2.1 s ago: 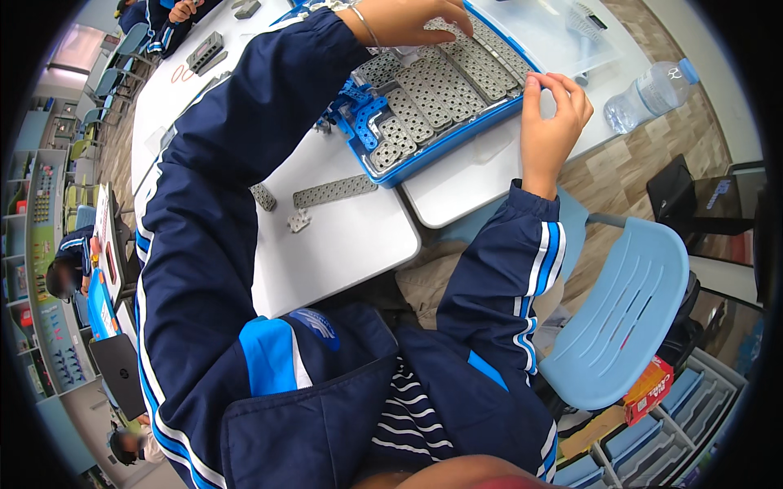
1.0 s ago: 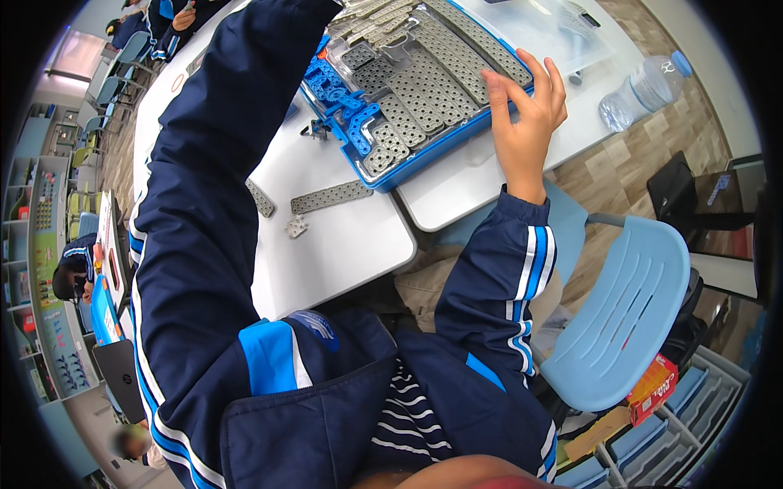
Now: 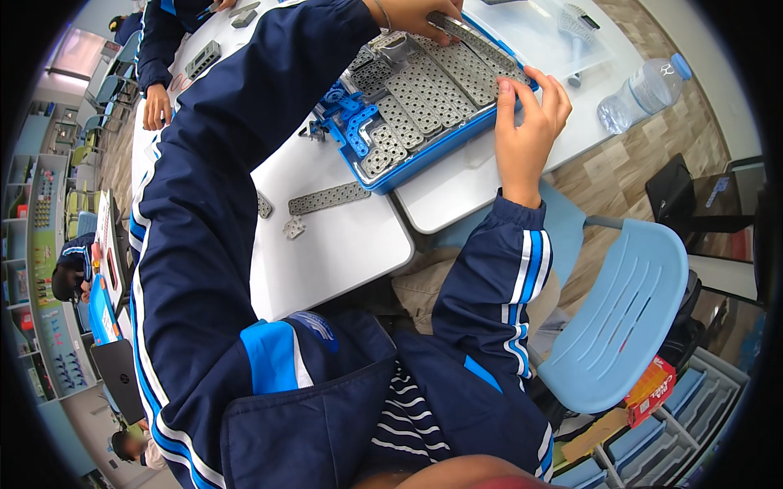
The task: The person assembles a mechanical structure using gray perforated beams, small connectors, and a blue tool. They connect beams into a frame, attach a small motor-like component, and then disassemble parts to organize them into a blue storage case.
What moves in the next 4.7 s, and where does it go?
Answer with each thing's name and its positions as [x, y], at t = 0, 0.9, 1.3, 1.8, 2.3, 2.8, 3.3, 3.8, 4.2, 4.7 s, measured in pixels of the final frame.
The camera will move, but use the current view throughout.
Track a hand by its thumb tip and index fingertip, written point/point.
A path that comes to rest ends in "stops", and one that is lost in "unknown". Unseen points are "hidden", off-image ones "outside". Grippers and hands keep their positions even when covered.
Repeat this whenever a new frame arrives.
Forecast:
gray perforated beam: [477, 44] [484, 47] [484, 34] [479, 40] [475, 28] [470, 16] [471, 41] [464, 46] [464, 44] [456, 50]
left hand: [444, 39]/[454, 28] [454, 47]/[457, 37] [453, 47]/[455, 37] [447, 47]/[456, 35] [435, 1]/outside [444, 26]/[440, 29] [448, 47]/[451, 46] [427, 46]/[441, 44] [424, 47]/[442, 43] [423, 59]/[445, 42]
right hand: [499, 87]/[501, 82] [515, 87]/[516, 74] [516, 84]/[514, 69] [516, 83]/[514, 70] [474, 90]/[485, 90] [460, 91]/[466, 91] [488, 93]/[489, 91] [443, 108]/[446, 103] [440, 107]/[445, 97] [467, 97]/[467, 88]

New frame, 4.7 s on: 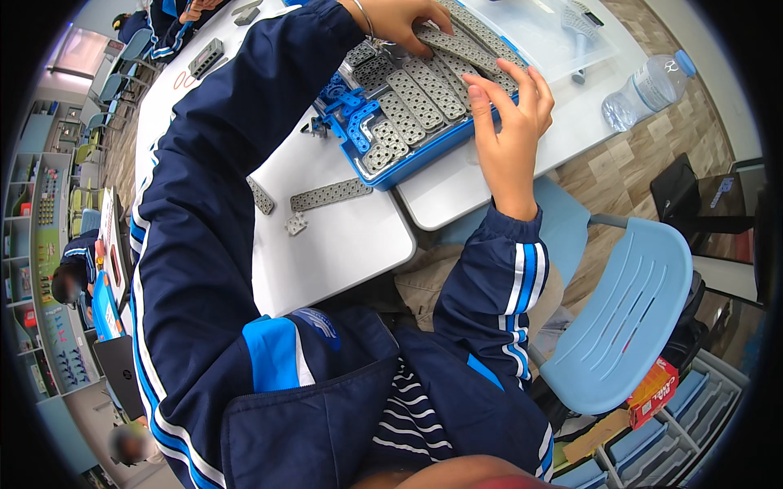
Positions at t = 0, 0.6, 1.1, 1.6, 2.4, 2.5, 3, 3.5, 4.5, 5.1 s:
gray perforated beam: [459, 46] [460, 46] [456, 42] [455, 41] outside [451, 8] outside [446, 15] [481, 51] [477, 63]
left hand: [425, 55]/[447, 38] [431, 57]/[451, 35] [429, 57]/[438, 32] [430, 56]/[439, 34] outside/[430, 1] [416, 7]/[432, 7] outside [397, 8]/[433, 4] [454, 43]/[468, 33] [463, 40]/[470, 44]
right hand: [470, 93]/[470, 83] [497, 93]/[498, 86] [486, 91]/[497, 87] [482, 89]/[495, 88] [501, 82]/[505, 80] [503, 82]/[504, 80] [511, 83]/[506, 79] [506, 85]/[509, 83] [516, 83]/[515, 79] [504, 89]/[507, 82]

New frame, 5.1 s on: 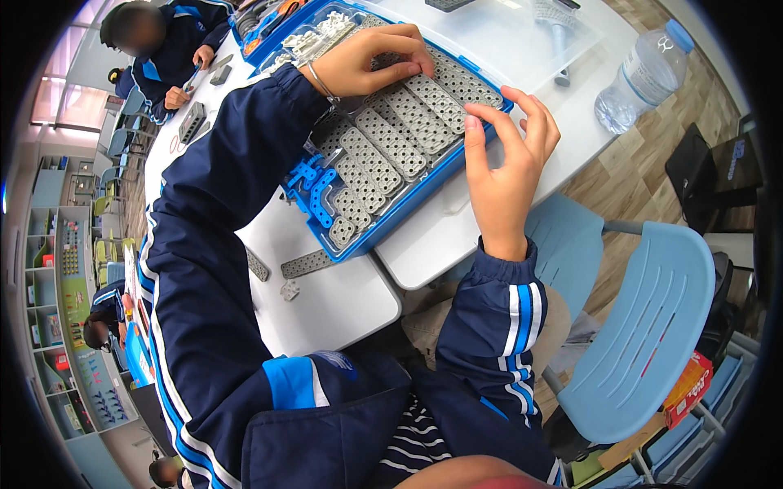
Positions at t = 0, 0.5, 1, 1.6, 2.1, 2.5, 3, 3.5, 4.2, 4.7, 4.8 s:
gray perforated beam: [432, 99] [413, 112] stops
long gray perforated beam: [453, 68] [453, 68] [453, 68] [423, 57] [434, 58] [442, 50] [538, 56] stops
left hand: [418, 71]/[427, 73] [385, 85]/[401, 55] [360, 57]/[367, 41] [348, 41]/[361, 25] [364, 17]/[382, 1] outside [365, 53]/[408, 61] [379, 58]/[412, 57] [422, 60]/[439, 42] stops
right hand: [470, 122]/[473, 112] [467, 122]/[469, 112] [476, 116]/[478, 99] [485, 115]/[486, 94] [486, 113]/[493, 88] [493, 107]/[513, 84] [560, 117]/[570, 103] stops

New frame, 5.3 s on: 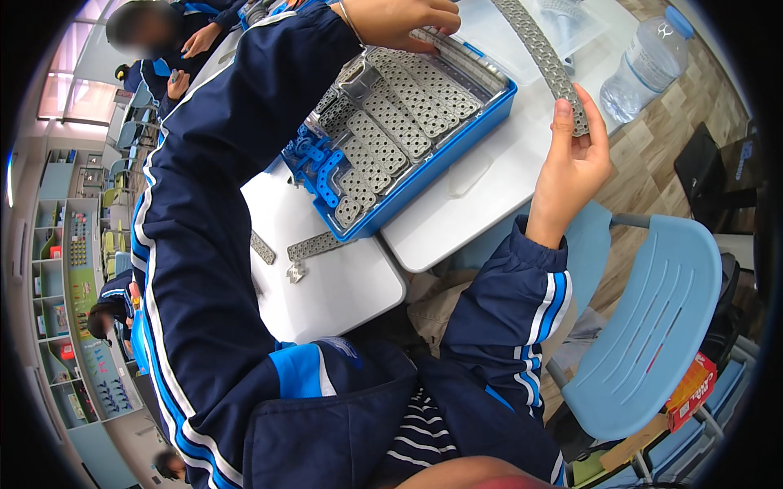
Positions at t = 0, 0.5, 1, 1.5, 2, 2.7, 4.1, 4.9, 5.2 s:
long gray perforated beam: [540, 45] [543, 46] [551, 48] [553, 50] [555, 52] [443, 52] stops
stack of gray perforated beams: [461, 57] [463, 57] [464, 56] [462, 44] [470, 54] outside outside [413, 0] [410, 6]
left hand: [432, 47]/[444, 31] outside [434, 51]/[443, 36] [426, 36]/[445, 32] [434, 48]/[441, 36] [325, 5]/outside [385, 15]/[375, 9] [397, 25]/[385, 13] [393, 27]/[377, 18]
right hand: [562, 99]/[571, 87] [564, 101]/[572, 89] [572, 102]/[581, 92] [573, 102]/[581, 92] [573, 102]/[580, 92] [479, 92]/[499, 84] [484, 86]/[503, 72] [516, 99]/[499, 80] [514, 99]/[497, 82]

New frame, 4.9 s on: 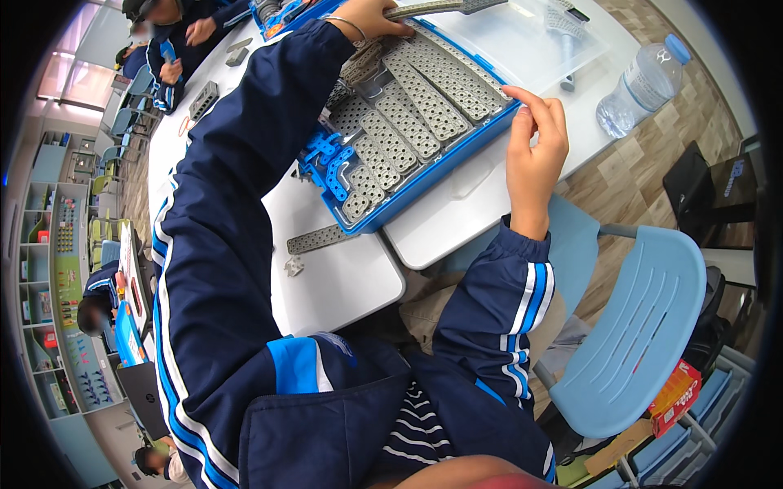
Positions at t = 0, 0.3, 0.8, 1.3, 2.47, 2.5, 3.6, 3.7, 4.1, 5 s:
stack of gray perforated beams: [426, 9] [422, 14] [438, 52] [450, 37] [449, 82] [449, 82] [448, 77] [448, 77] [460, 82] [464, 82]
long gray perforated beam: hidden hidden hidden hidden hidden hidden hidden hidden [486, 62] [522, 55]
left hand: [409, 31]/[397, 19] [405, 33]/[389, 23] [402, 57]/[419, 46] [429, 55]/[429, 36] [427, 85]/[448, 66] [428, 85]/[448, 66] [423, 79]/[437, 60] [423, 79]/[437, 60] [421, 74]/[437, 54] [429, 74]/[439, 57]
right hand: [520, 111]/[505, 92] [518, 111]/[503, 94] [483, 104]/[485, 101] [482, 105]/[485, 103] [482, 124]/[489, 104] [482, 124]/[489, 104] [475, 109]/[487, 100] [477, 106]/[486, 99] [557, 105]/[558, 102] [589, 114]/[581, 106]

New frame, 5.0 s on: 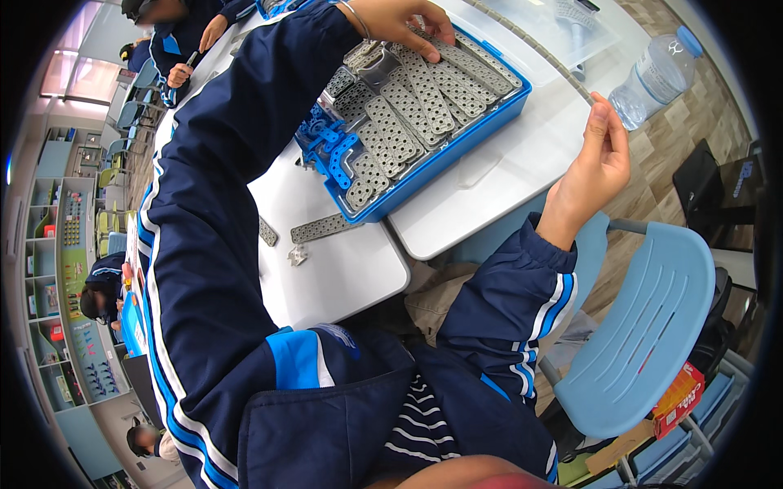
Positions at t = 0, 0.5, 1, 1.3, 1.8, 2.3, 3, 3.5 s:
gray perforated beam: [427, 97] [427, 97] [427, 97] [416, 98] [451, 71] [443, 76] [441, 85] [441, 85]
left hand: [435, 60]/[446, 44] [430, 61]/[445, 45] [401, 64]/[428, 51] [400, 81]/[428, 64] [419, 67]/[435, 45] [413, 68]/[427, 47] [430, 58]/[438, 45] [441, 42]/[448, 38]

